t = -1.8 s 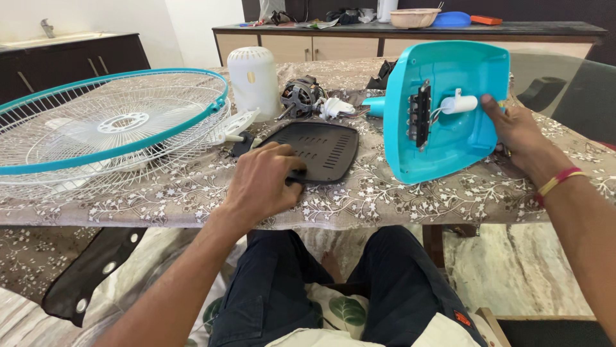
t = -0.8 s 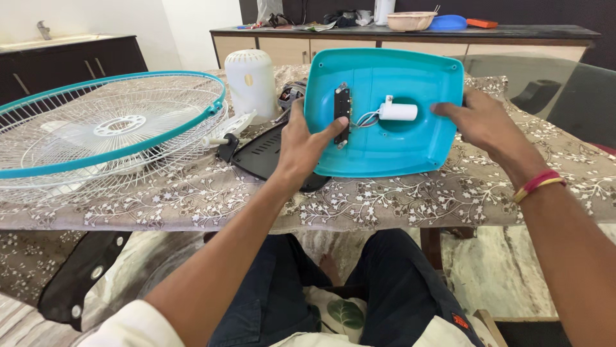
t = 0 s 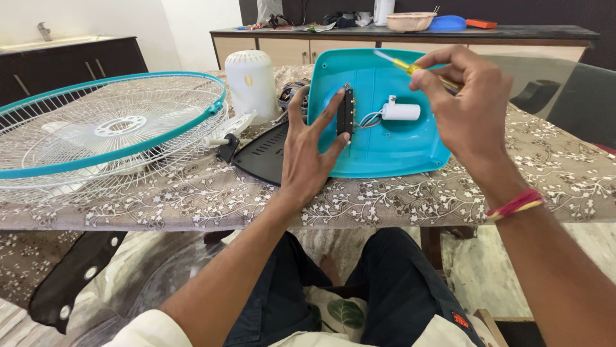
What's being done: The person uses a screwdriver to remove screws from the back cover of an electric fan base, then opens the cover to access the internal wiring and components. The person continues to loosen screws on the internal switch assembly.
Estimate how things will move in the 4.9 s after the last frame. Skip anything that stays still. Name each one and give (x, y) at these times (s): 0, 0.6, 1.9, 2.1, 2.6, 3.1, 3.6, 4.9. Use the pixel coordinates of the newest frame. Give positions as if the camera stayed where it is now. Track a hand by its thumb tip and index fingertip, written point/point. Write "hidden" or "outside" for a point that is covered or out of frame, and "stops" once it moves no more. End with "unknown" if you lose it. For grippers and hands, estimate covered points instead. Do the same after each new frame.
yellow screwdriver: (416, 71) (409, 72) (387, 82) (387, 82) (377, 84) (377, 82) (376, 78) (381, 88)
left hand: (348, 139)/(341, 88) (352, 152)/(340, 88) (356, 157)/(339, 87) (357, 159)/(339, 88) (352, 159)/(340, 88) stops
right hand: (419, 69)/(419, 66) (397, 66)/(421, 45) (376, 80)/(394, 70) (374, 80)/(392, 73) (361, 87)/(379, 77) (348, 77)/(374, 63) (350, 76)/(379, 53) (366, 78)/(381, 72)

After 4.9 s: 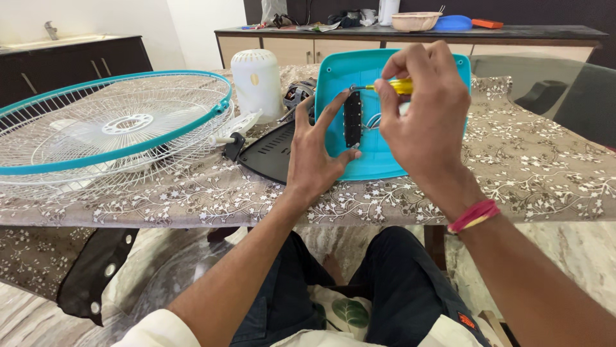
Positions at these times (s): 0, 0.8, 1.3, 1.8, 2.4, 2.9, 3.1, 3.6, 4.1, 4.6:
yellow screwdriver: (391, 87) (380, 84) (390, 78) (374, 78) (362, 81) (370, 80) (375, 75) (382, 73) (400, 71) (387, 82)
left hand: (359, 158)/(346, 88) (360, 158)/(346, 88) (360, 158)/(346, 87) (361, 158)/(343, 102) (362, 157)/(343, 105) (360, 156)/(341, 110) (361, 156)/(341, 110) (359, 139)/(344, 111) (361, 139)/(344, 116) (364, 144)/(344, 119)
right hand: (376, 77)/(391, 70) (376, 95)/(378, 80) (356, 85)/(374, 87) (350, 88)/(361, 84) (354, 92)/(358, 82) (360, 93)/(355, 81) (350, 88)/(357, 78) (357, 89)/(359, 76) (369, 93)/(369, 71) (353, 86)/(366, 85)

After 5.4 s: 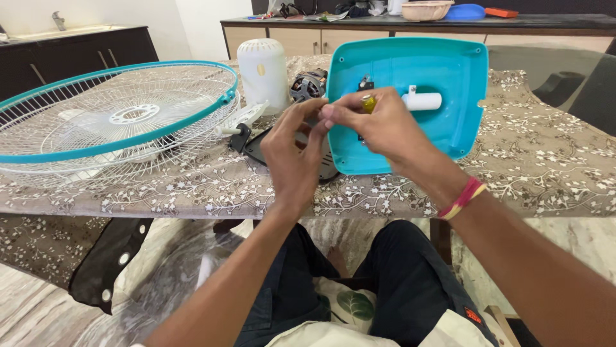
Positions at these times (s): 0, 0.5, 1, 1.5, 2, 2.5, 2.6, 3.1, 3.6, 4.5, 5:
yellow screwdriver: (370, 103) (356, 125) (402, 116) (417, 136) (417, 157) (400, 169) (399, 168) (403, 170) (393, 168) (390, 175) (406, 162)
left hand: (330, 116)/(322, 98) (254, 127)/(251, 123) (221, 160)/(220, 161) (287, 137)/(277, 124) (362, 136)/(330, 112) (366, 138)/(335, 115) (366, 138)/(336, 117) (368, 140)/(336, 115) (367, 140)/(337, 121) stops
right hand: (328, 111)/(325, 116) (321, 130)/(324, 138) (368, 128)/(372, 120) (435, 79)/(418, 108) (399, 150)/(414, 143) (386, 160)/(400, 166) (384, 160)/(401, 165) (389, 160)/(401, 169) (379, 165)/(392, 164) (370, 167)/(366, 156) (390, 147)/(389, 151)

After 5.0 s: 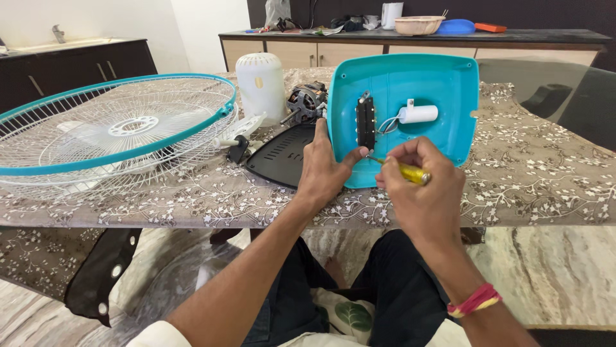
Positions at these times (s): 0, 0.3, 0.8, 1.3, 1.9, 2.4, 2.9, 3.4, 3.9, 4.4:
yellow screwdriver: (404, 171) (406, 180) (412, 176) (409, 149) (376, 154) (387, 156) (389, 157) (385, 160) (380, 157) (391, 160)
left hand: (367, 149)/(338, 129) (366, 149)/(336, 130) (365, 150)/(336, 133) (363, 145)/(336, 128) (364, 148)/(335, 134) (361, 148)/(335, 132) (358, 142)/(328, 124) (358, 140)/(332, 125) (359, 140)/(332, 127) (352, 141)/(326, 121)
right hand: (389, 156)/(387, 160) (392, 177)/(381, 172) (385, 160)/(388, 157) (383, 143)/(392, 148) (365, 152)/(380, 159) (366, 153)/(387, 165) (366, 155)/(384, 162) (370, 162)/(369, 154) (364, 160)/(375, 152) (370, 158)/(381, 152)

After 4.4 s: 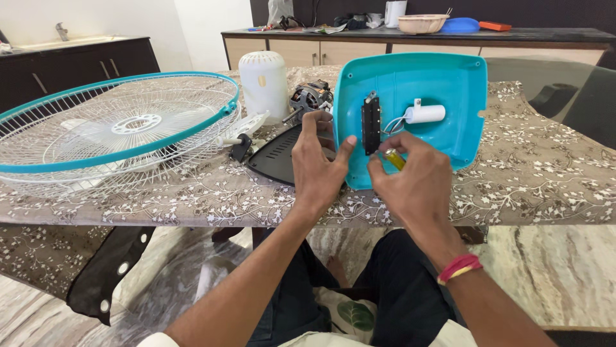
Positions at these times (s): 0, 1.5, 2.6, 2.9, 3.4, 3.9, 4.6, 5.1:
yellow screwdriver: (395, 159) (374, 151) (417, 134) (449, 123) (477, 114) (476, 108) (469, 115) (468, 115)
black push-button switch assembly: (372, 124) (372, 124) (386, 137) (414, 169) stops
left hand: (355, 139)/(329, 119) (269, 144)/(266, 138) (337, 157)/(323, 113) (357, 161)/(351, 126) (414, 141)/(412, 111) (418, 120)/(419, 94) (413, 120)/(413, 95) (413, 121)/(413, 96)
right hand: (373, 156)/(385, 150) (340, 157)/(346, 159) (377, 148)/(398, 134) (407, 134)/(431, 122) (494, 74)/(469, 105) (475, 101)/(477, 99) (464, 99)/(462, 114) (463, 99)/(462, 114)

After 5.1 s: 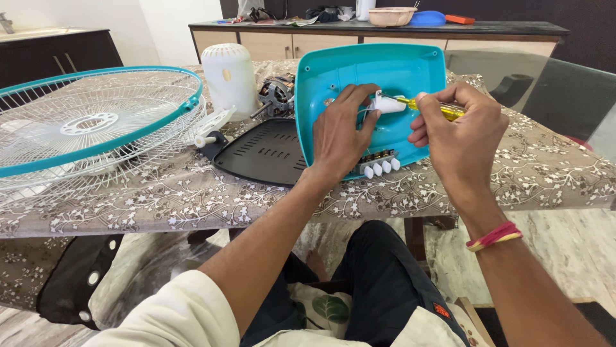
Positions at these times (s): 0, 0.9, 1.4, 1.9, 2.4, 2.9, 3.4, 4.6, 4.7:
yellow screwdriver: (426, 107) (422, 95) (417, 93) (422, 87) (414, 93) (415, 98) (413, 101) (414, 99) (420, 101)
left hand: (377, 114)/(376, 89) (377, 112)/(379, 89) (376, 115)/(377, 89) (377, 120)/(378, 88) (383, 123)/(378, 86) (378, 119)/(378, 86) (378, 115)/(379, 88) (384, 118)/(382, 106) (386, 120)/(383, 106)
right hand: (422, 92)/(421, 106) (408, 82)/(435, 75) (403, 95)/(426, 77) (402, 87)/(429, 69) (420, 100)/(412, 82) (420, 102)/(410, 92) (419, 103)/(416, 92) (388, 109)/(395, 105) (390, 108)/(394, 105)

